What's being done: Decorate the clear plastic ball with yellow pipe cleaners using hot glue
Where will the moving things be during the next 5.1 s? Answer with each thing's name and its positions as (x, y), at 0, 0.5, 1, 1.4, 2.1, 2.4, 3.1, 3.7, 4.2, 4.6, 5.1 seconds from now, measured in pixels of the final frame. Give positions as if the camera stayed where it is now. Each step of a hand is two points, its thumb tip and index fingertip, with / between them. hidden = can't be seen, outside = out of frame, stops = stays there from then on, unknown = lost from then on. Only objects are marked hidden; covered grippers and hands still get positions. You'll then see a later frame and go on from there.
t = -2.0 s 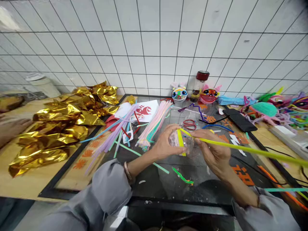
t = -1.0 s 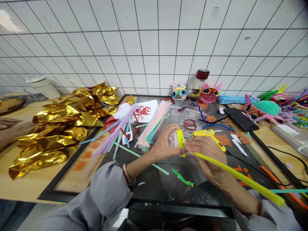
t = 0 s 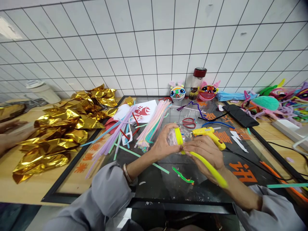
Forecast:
yellow pipe cleaner: (206, 163) (211, 156) (213, 155) (212, 156) (213, 155) (212, 152) (207, 129) (201, 114) (209, 116) (221, 133) (218, 121)
yellow hot glue gun: (207, 132) (207, 132) (207, 132) (207, 132) (207, 132) (207, 132) (207, 132) (207, 134) (208, 126) (204, 125) (203, 126)
left hand: (181, 148)/(178, 128) (184, 148)/(179, 130) (185, 149)/(180, 131) (184, 148)/(178, 132) (185, 148)/(180, 133) (187, 157)/(182, 133) (183, 147)/(173, 127) (184, 145)/(173, 127) (183, 145)/(174, 126) (185, 149)/(177, 128) (185, 149)/(177, 129)
right hand: (187, 151)/(183, 151) (190, 151)/(184, 152) (190, 151)/(185, 152) (190, 151)/(184, 151) (189, 150)/(184, 151) (190, 150)/(184, 153) (212, 128)/(209, 122) (205, 137)/(214, 139) (204, 132)/(210, 131) (201, 133)/(206, 132) (200, 132)/(207, 134)

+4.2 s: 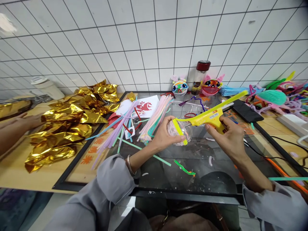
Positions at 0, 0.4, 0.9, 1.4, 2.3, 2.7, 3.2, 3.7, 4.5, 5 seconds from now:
yellow pipe cleaner: (212, 110) (224, 127) (221, 114) (224, 119) (223, 121) (220, 117) (226, 123) (224, 123) (223, 119) (225, 124)
left hand: (185, 139)/(176, 121) (187, 143)/(179, 122) stops
right hand: (206, 126)/(213, 126) (203, 127)/(208, 127) (202, 126)/(210, 129) (203, 126)/(210, 129) (204, 127)/(210, 131) (204, 129)/(211, 131) (205, 128)/(212, 131) (206, 130)/(216, 136) (205, 130)/(212, 132) (206, 130)/(213, 134)

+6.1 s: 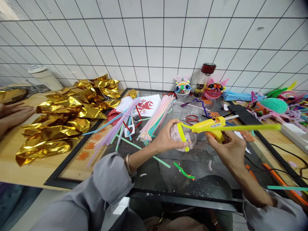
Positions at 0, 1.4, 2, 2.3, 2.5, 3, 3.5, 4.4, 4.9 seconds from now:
yellow pipe cleaner: (229, 128) (235, 129) (230, 124) (227, 121) (225, 118) (226, 117) (236, 127) (227, 118) (224, 120)
right hand: (208, 135)/(214, 138) (207, 134)/(216, 139) (209, 135)/(218, 141) (209, 136)/(218, 140) (209, 136)/(218, 140) stops

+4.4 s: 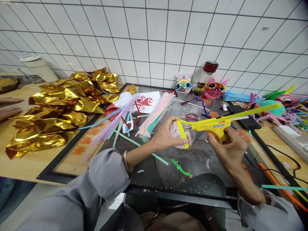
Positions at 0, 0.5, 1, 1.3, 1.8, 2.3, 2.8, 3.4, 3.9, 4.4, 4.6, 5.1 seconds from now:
yellow pipe cleaner: (228, 117) (225, 119) (227, 116) (225, 113) (227, 120) (242, 132) (239, 125) (233, 120) (241, 137) (233, 131) (230, 118) (237, 139)
left hand: (188, 142)/(180, 122) (186, 140)/(179, 121) (188, 145)/(181, 123) (188, 143)/(181, 123) (187, 143)/(180, 122) (190, 148)/(184, 125) (190, 147)/(184, 124) (189, 145)/(183, 123) (190, 148)/(185, 125) (188, 145)/(182, 122) (188, 144)/(182, 122) (189, 147)/(183, 124)

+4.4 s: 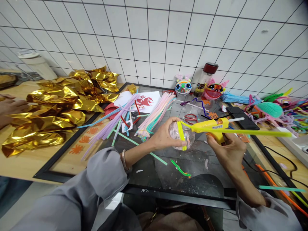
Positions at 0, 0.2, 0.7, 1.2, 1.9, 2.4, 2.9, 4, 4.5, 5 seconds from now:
yellow pipe cleaner: (232, 132) (229, 119) (236, 140) (221, 122) (228, 134) (227, 162) (224, 163) (213, 170) (209, 173) (207, 174)
yellow hot glue gun: (214, 126) (214, 126) (215, 125) (207, 133) (227, 141) stops
left hand: (187, 145)/(182, 123) (187, 144)/(181, 122) (188, 147)/(183, 124) (184, 139)/(177, 119) (185, 143)/(180, 120) (185, 148)/(183, 123) (184, 147)/(182, 123) stops
right hand: (209, 136)/(218, 144) (209, 135)/(221, 145) (209, 136)/(218, 143) (207, 140)/(211, 140) (194, 130)/(188, 130) (192, 141)/(186, 140) (192, 142)/(186, 141) (191, 144)/(184, 142) stops

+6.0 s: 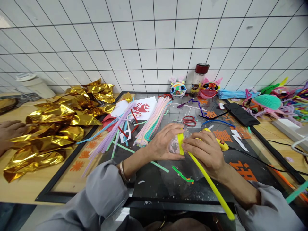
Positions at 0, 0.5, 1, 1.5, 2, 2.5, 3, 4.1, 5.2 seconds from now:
clear plastic ball: (180, 142) (180, 142) (178, 139) (179, 140) (181, 144) (181, 143) (177, 137) (175, 135) (176, 138)
yellow pipe cleaner: (209, 180) (214, 176) (205, 144) (202, 133) (203, 108) (200, 106) (179, 105) (175, 106) (183, 104)
yellow hot glue gun: (222, 144) (222, 144) (222, 144) (222, 144) (222, 144) (222, 144) (222, 144) (214, 125) (205, 114)
left hand: (185, 161)/(187, 133) (186, 157)/(186, 131) (184, 150)/(180, 126) (185, 151)/(181, 128) (189, 158)/(186, 131) (189, 157)/(185, 131) (182, 145)/(175, 125) (180, 142)/(173, 124) (181, 147)/(175, 125)
right hand: (190, 150)/(182, 148) (188, 147)/(184, 145) (190, 142)/(187, 136) (193, 142)/(184, 138) (193, 141)/(184, 132) (191, 141)/(181, 132) (220, 123)/(219, 132) (211, 132)/(217, 133) (204, 124)/(212, 128)

